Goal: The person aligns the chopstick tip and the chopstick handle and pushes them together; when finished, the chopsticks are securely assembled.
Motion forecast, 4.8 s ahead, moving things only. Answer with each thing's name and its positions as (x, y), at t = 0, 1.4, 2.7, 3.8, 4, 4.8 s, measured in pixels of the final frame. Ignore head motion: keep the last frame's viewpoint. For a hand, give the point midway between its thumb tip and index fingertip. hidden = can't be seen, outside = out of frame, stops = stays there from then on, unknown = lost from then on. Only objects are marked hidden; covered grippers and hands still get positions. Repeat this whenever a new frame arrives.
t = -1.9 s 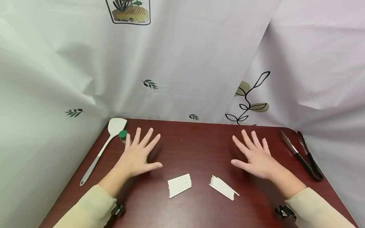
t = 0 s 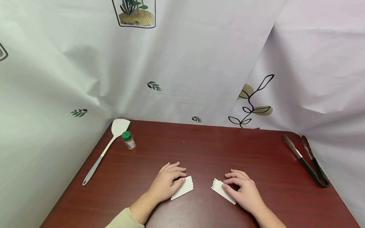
white chopstick handle: (187, 177) (184, 181) (183, 176) (197, 195) (198, 196) (201, 199)
white chopstick tip: hidden (225, 186) (224, 179) (208, 197) (208, 198) (212, 199)
left hand: (183, 180) (183, 184) (182, 178) (197, 199) (198, 200) (199, 203)
right hand: (222, 188) (219, 189) (222, 181) (206, 202) stops

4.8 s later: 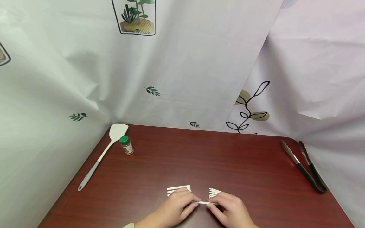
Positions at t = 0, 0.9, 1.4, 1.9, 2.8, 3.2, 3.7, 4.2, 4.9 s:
white chopstick handle: (198, 203) (201, 204) (201, 204) (199, 198) (190, 214) (175, 191) (160, 179) (158, 173) (154, 169)
white chopstick tip: (210, 203) (209, 206) (209, 206) (215, 197) (200, 185) (184, 167) (166, 159) (160, 155) (157, 152)
left hand: (197, 208) (199, 209) (200, 208) (197, 202) (192, 223) (172, 197) (159, 184) (155, 178) (152, 173)
right hand: (205, 209) (206, 212) (206, 211) (211, 200) (200, 180) (183, 166) (162, 159) (156, 154) (153, 150)

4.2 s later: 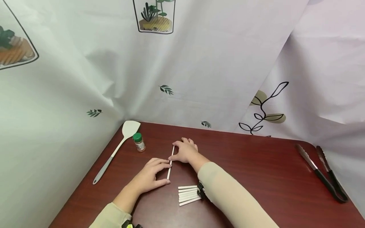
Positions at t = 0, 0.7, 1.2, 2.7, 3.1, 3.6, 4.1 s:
left hand: (167, 177) (164, 171) (164, 171) (185, 186) (187, 188) stops
right hand: (167, 152) (165, 149) (165, 147) (207, 183) (215, 186) (222, 189) (221, 195)

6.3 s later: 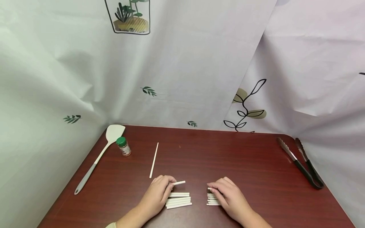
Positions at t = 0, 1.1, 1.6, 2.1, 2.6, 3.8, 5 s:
white chopstick handle: (177, 183) (189, 201) (189, 202) (189, 204) (188, 203) (190, 204) (191, 199)
white chopstick tip: (210, 189) (200, 203) (200, 204) (201, 205) (200, 206) (204, 205) (210, 199)
left hand: (172, 187) (185, 204) (185, 205) (185, 206) (186, 207) (186, 207) (186, 202)
right hand: (207, 191) (197, 207) (197, 207) (197, 209) (197, 210) (198, 210) (202, 200)

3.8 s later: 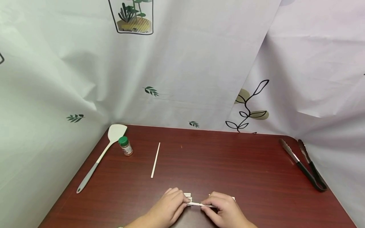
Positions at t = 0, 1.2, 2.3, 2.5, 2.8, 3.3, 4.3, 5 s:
white chopstick handle: (191, 204) (194, 201) (190, 196) (189, 192) (182, 194) (175, 189) (163, 176) (159, 171)
white chopstick tip: (206, 206) (212, 200) (211, 177) (208, 173) (200, 168) (187, 161) (170, 155) (165, 154)
left hand: (187, 208) (187, 202) (188, 207) (185, 203) (185, 202) (180, 196) (167, 184) (163, 180)
right hand: (199, 211) (204, 200) (215, 173) (211, 168) (202, 163) (186, 157) (167, 154) (162, 153)

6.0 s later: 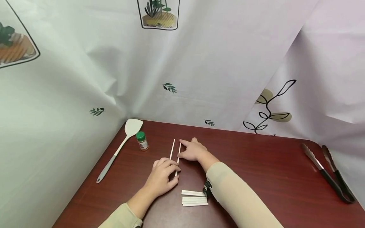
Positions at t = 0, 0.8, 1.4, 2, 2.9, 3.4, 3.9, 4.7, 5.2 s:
white chopstick handle: (193, 192) (193, 192) (193, 192) (193, 192) (196, 193) (196, 195) (196, 194) (200, 189) (207, 199)
white chopstick tip: hidden hidden (238, 198) (238, 198) (235, 197) (235, 201) (235, 193) (235, 192) (228, 201)
left hand: (176, 175) (184, 178) (197, 193) (197, 197) (197, 197) (197, 199) (196, 199) (199, 194) (207, 203)
right hand: (176, 148) (200, 157) (226, 176) (237, 190) (232, 202) (232, 205) (234, 197) (232, 193) (226, 203)

